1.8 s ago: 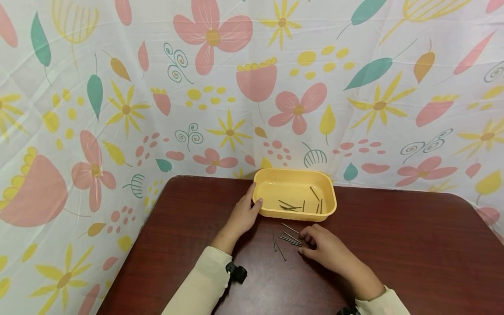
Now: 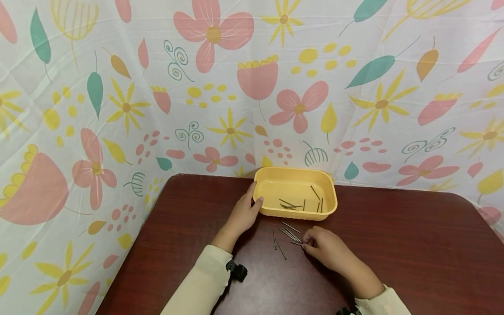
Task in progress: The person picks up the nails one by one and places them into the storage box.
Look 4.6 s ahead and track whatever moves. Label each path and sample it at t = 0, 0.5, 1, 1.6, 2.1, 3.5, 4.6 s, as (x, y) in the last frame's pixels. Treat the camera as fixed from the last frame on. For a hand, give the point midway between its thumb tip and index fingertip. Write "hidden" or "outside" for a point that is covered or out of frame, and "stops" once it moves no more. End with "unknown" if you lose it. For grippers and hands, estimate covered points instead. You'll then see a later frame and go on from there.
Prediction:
metal nail: (298, 243) (298, 241) (302, 228) (308, 209) (310, 199) hidden hidden
right hand: (313, 246) (313, 242) (315, 232) (321, 213) (323, 205) (320, 205) (309, 231)

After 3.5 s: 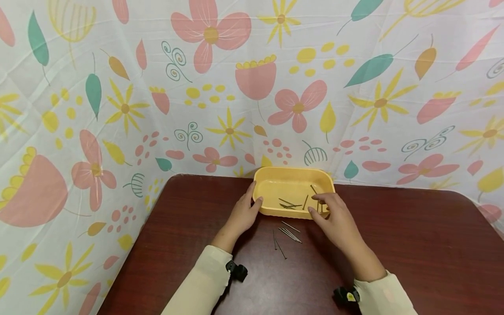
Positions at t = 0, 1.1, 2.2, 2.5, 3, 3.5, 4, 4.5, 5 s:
metal nail: (291, 226) (291, 226) (289, 227) (289, 228) (289, 229) (289, 229) (289, 230) (286, 225) (294, 211)
right hand: (320, 204) (309, 231) (306, 232) (307, 234) (307, 235) (308, 235) (307, 236) (305, 231) (310, 218)

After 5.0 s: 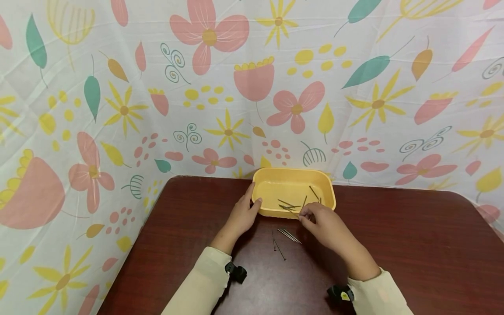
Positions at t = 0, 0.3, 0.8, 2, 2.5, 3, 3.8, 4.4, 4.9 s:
right hand: (308, 219) (312, 214) (315, 212) (313, 205) (313, 206) (307, 218) (303, 231) (303, 237) (305, 240)

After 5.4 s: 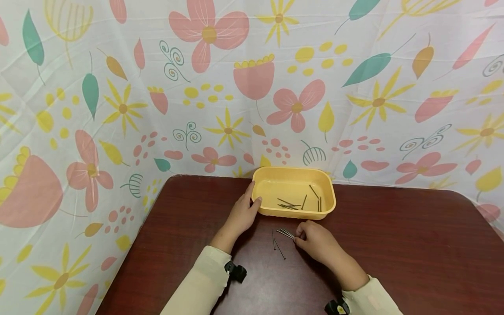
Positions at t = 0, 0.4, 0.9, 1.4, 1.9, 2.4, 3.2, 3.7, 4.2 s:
metal nail: (289, 233) (289, 232) (289, 233) (291, 230) (295, 218) (302, 205) (308, 195) (306, 192) (300, 203)
right hand: (305, 240) (305, 240) (305, 239) (307, 235) (311, 224) (317, 212) (321, 200) (320, 197) (318, 191)

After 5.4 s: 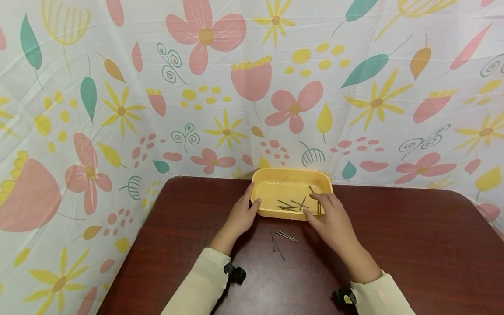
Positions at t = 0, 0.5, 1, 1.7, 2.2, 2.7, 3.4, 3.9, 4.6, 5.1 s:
metal nail: (288, 236) (288, 236) (288, 236) (288, 236) (288, 236) (286, 237) (285, 237) (286, 235) (288, 226) (292, 215)
right hand: (316, 204) (311, 212) (301, 226) (297, 237) (299, 242) (302, 243) (303, 242) (303, 239) (303, 232) (308, 222)

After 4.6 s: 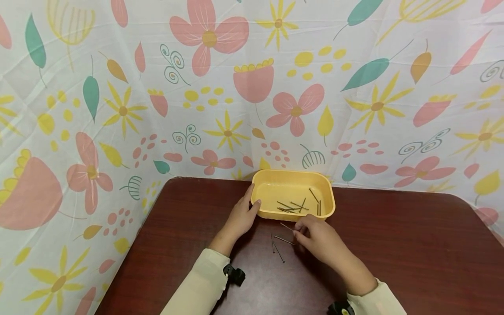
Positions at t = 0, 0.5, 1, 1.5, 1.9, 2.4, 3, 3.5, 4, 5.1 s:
metal nail: (288, 227) (292, 217) (299, 206) (299, 198) (298, 196) hidden hidden hidden hidden hidden
right hand: (303, 234) (308, 224) (314, 212) (313, 205) (312, 202) (310, 197) (310, 200) (309, 205) (308, 212) (298, 231)

